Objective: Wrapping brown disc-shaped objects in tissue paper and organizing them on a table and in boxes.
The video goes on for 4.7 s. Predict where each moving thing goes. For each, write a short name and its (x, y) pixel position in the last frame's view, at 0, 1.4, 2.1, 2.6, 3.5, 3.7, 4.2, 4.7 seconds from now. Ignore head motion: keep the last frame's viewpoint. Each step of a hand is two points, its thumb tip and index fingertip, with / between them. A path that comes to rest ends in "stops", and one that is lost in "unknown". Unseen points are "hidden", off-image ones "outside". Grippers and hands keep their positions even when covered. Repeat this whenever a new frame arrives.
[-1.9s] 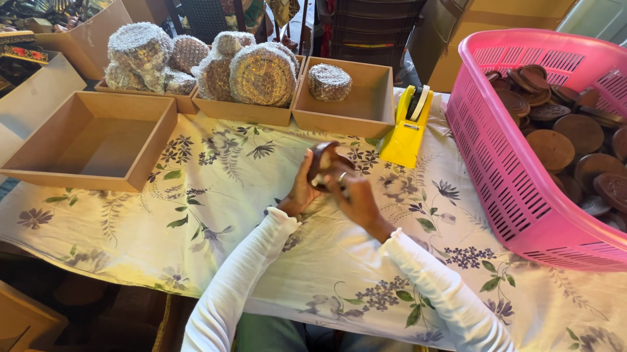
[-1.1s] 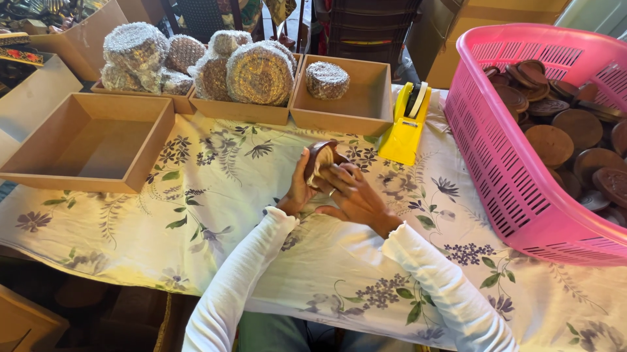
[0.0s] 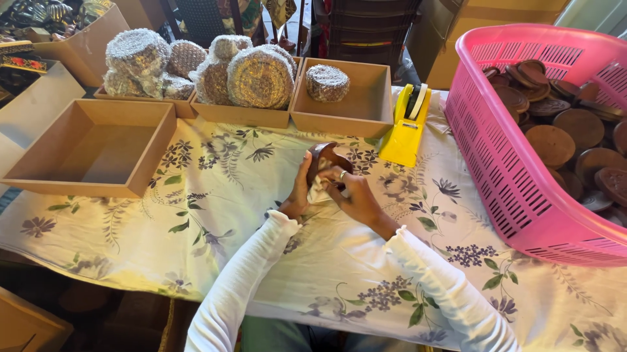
dark wooden coaster holder: (327, 164) (328, 169) (327, 171) (332, 175) (331, 173) (336, 178) (337, 176) (332, 171)
white wiping cloth: (321, 188) (336, 173) (333, 173) (341, 169) (320, 218) (347, 202) (327, 187) (318, 184)
left hand: (308, 153)/(333, 147) (314, 159)/(336, 159) (313, 157)/(338, 158) (321, 162)/(343, 164) (315, 163)/(334, 147) (327, 171)/(340, 147) (321, 165)/(340, 162) (311, 165)/(329, 171)
right hand: (327, 183)/(323, 172) (347, 188)/(343, 183) (332, 186)/(337, 178) (328, 190)/(345, 178) (314, 201)/(320, 179) (335, 174)/(333, 164) (318, 206)/(321, 184) (309, 211)/(319, 183)

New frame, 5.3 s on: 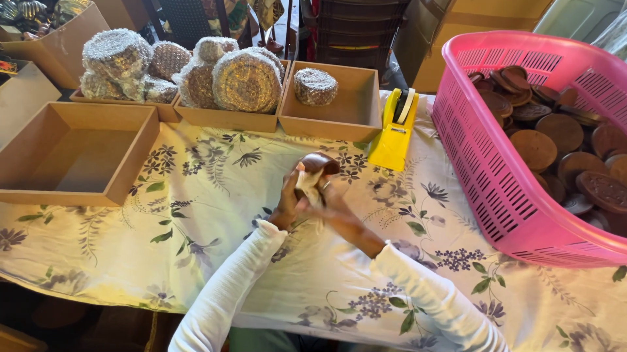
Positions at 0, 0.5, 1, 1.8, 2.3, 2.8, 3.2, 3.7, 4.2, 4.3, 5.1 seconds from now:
dark wooden coaster holder: (317, 173) (321, 174) (304, 161) (283, 160) (299, 157) (315, 168) (302, 162) (307, 172) (312, 173) (316, 179) (317, 178)
white wiping cloth: (310, 186) (312, 183) (274, 181) (323, 167) (285, 183) (292, 196) (303, 193) (318, 173) (311, 175) (316, 176) (318, 172)
left hand: (296, 167)/(315, 157) (305, 164)/(323, 162) (287, 159)/(316, 158) (262, 151)/(285, 139) (285, 163)/(310, 156) (290, 162)/(327, 164) (272, 154)/(303, 154) (290, 161)/(310, 153) (286, 158)/(315, 159) (293, 161)/(319, 162) (300, 163)/(321, 160)
right hand: (302, 208)/(301, 186) (312, 195)/(312, 191) (306, 204)/(289, 184) (338, 169)/(348, 144) (309, 202)/(303, 190) (307, 203)/(307, 181) (318, 196)/(309, 181) (333, 174)/(338, 163) (307, 225)/(302, 187) (308, 224)/(304, 183) (314, 218)/(320, 182)

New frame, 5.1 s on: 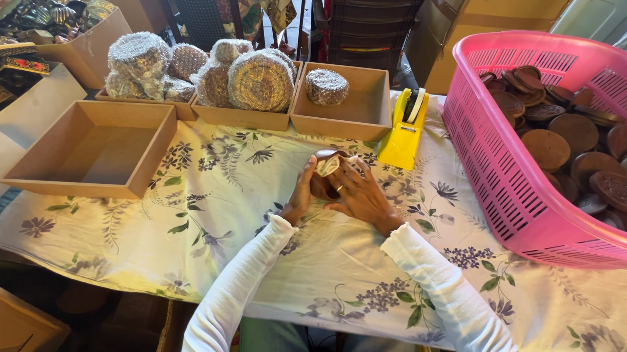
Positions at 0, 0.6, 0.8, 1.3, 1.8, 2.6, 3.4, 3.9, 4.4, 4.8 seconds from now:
dark wooden coaster holder: (327, 173) (327, 173) (327, 170) (325, 169) (328, 170) (326, 170) (335, 185) (340, 192) (340, 183) (343, 189)
white wiping cloth: (328, 166) (319, 171) (330, 163) (327, 170) (329, 172) (323, 192) (333, 161) (339, 163) (355, 157) (334, 163)
left hand: (310, 158)/(331, 156) (305, 157)/(328, 161) (305, 155)/(329, 158) (299, 154)/(329, 156) (309, 157)/(328, 152) (302, 156)/(328, 161) (329, 172)/(338, 160) (335, 189)/(335, 163) (336, 178)/(332, 154) (332, 185)/(337, 175)
right hand: (324, 211)/(330, 177) (317, 214)/(323, 182) (319, 204)/(333, 172) (320, 203)/(333, 176) (320, 203)/(334, 178) (312, 203)/(320, 186) (338, 178)/(339, 164) (350, 180)/(340, 163) (356, 170)/(361, 148) (351, 173)/(339, 156)

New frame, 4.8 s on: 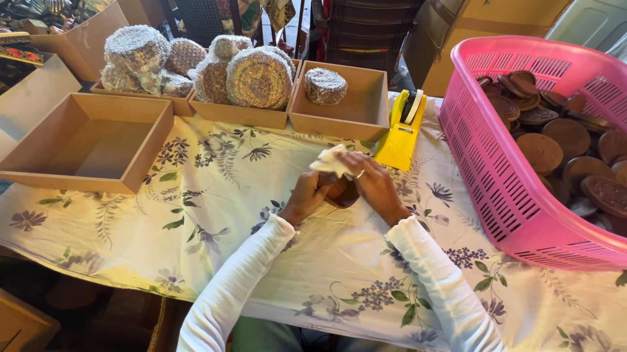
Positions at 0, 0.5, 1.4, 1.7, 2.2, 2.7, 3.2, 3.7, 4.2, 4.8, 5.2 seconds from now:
dark wooden coaster holder: (340, 188) (340, 190) (335, 174) (333, 165) (345, 183) (339, 182) (339, 191) (334, 183) (336, 178) stops
white wiping cloth: (332, 161) (332, 162) (388, 152) (363, 151) (359, 174) (335, 171) (354, 186) (342, 175) (357, 168) (358, 180) (363, 163)
left hand: (330, 184)/(334, 174) (330, 186)/(333, 176) (351, 209)/(340, 186) (333, 170)/(333, 164) (332, 171)/(345, 171) (326, 173)/(336, 164) (344, 194)/(339, 175) (345, 197)/(333, 175) (348, 198)/(333, 172) (328, 171)/(338, 171) (336, 178)/(338, 168)
right hand: (348, 172)/(337, 155) (353, 175)/(341, 157) (395, 150)/(391, 145) (373, 163)/(377, 146) (371, 160)/(357, 155) (333, 181)/(336, 157) (354, 163)/(351, 174) (344, 173)/(338, 160) (365, 168)/(356, 156) (372, 164)/(359, 151) (333, 190)/(332, 166)

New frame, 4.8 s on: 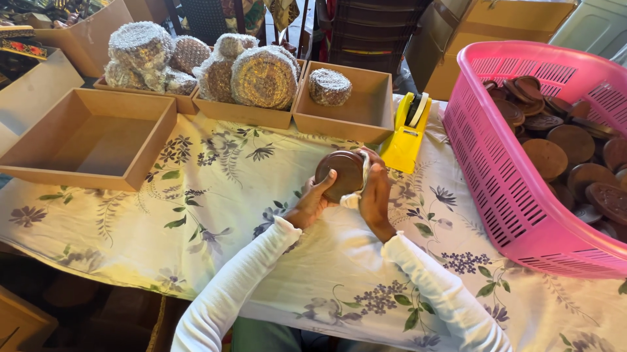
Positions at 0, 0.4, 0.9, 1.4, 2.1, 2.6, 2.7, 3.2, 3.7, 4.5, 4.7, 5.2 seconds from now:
dark wooden coaster holder: (340, 176) (342, 179) (343, 181) (362, 183) (354, 184) (353, 190) (352, 190) (358, 198) (340, 181) (348, 192) (347, 201) (346, 191)
white wiping cloth: (361, 181) (367, 164) (360, 193) (354, 170) (357, 169) (368, 183) (367, 183) (377, 180) (438, 142) (444, 143) stops
left hand: (331, 171)/(341, 171) (339, 179)/(341, 169) (339, 173)/(345, 172) (334, 190)/(339, 180) (332, 181)/(342, 184) (337, 175)/(347, 181) (335, 175)/(344, 181) (363, 201)/(349, 183) (352, 208)/(348, 189) (347, 211)/(338, 208) (339, 221)/(330, 213) (348, 219)/(332, 167)
right hand: (375, 166)/(362, 153) (336, 191)/(335, 166) (350, 172)/(354, 152) (323, 193)/(317, 175) (332, 190)/(325, 172) (381, 158)/(364, 165) (380, 159)/(364, 166) (380, 155)/(371, 166) (426, 159)/(450, 141) (564, 152)/(581, 145) (591, 151)/(613, 137) (543, 165)/(550, 146)

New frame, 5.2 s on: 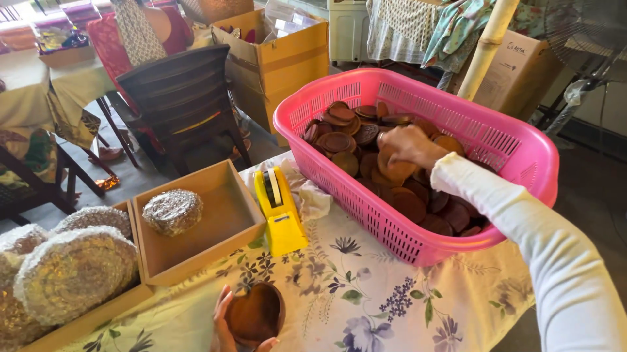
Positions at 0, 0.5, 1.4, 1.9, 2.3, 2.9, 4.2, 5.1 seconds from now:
carved wooden coaster: (394, 164) (307, 181) (259, 310) (260, 312) (256, 312) stops
left hand: (275, 336)/(224, 296) (247, 325)/(208, 294) (273, 339)/(235, 301) (269, 340)/(227, 294) (274, 338)/(228, 298) (269, 339)/(238, 296) (266, 337)/(236, 295) (266, 336)/(237, 301)
right hand: (389, 164)/(383, 146) (351, 177)/(328, 177) (290, 302)/(287, 297) (292, 302)/(283, 300) (294, 299)/(276, 299) (298, 299)/(272, 281) (383, 176)/(385, 154) (400, 165)/(391, 152)

